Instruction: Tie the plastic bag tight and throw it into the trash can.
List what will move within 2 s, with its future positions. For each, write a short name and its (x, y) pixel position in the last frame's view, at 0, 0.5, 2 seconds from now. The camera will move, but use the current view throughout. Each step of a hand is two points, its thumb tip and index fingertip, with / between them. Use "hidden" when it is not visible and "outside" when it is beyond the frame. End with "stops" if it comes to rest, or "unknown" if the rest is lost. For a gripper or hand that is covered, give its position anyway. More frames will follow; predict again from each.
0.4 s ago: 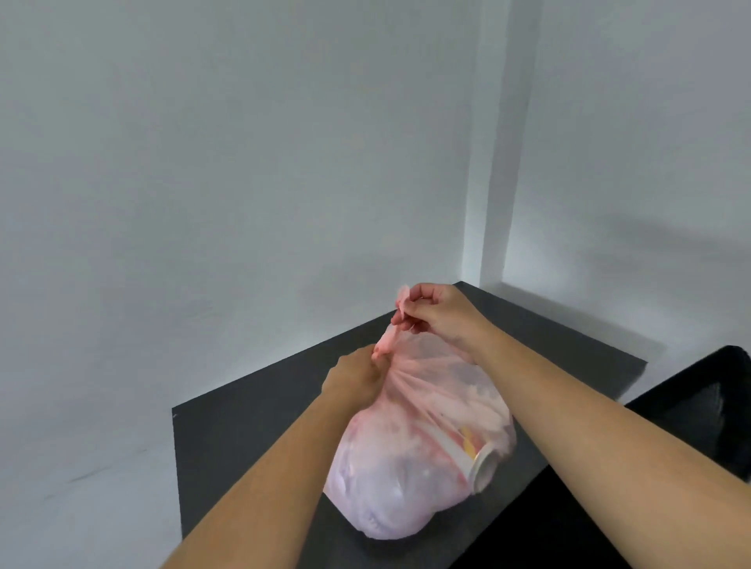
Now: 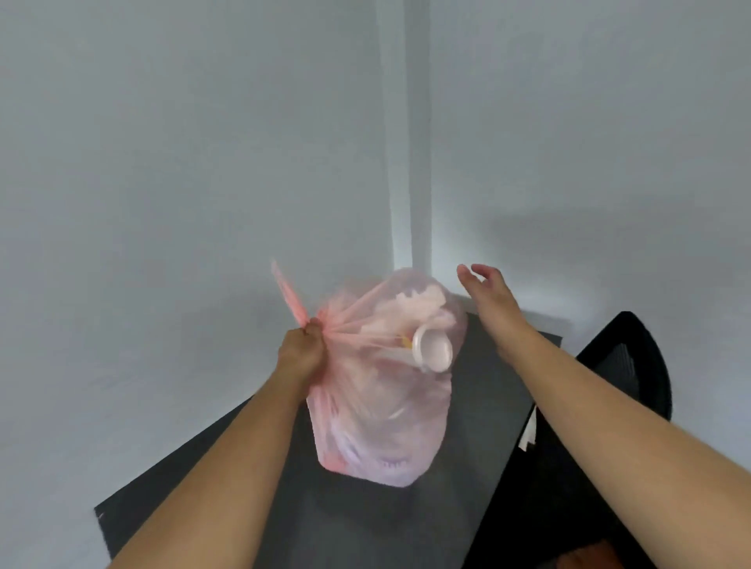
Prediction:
pink plastic bag of trash: (385, 373) (699, 243) (715, 465)
left hand: (312, 318)/(313, 335) (602, 192)/(602, 216) (681, 454)/(686, 457)
right hand: (461, 264)/(470, 264) outside (735, 453)/(739, 458)

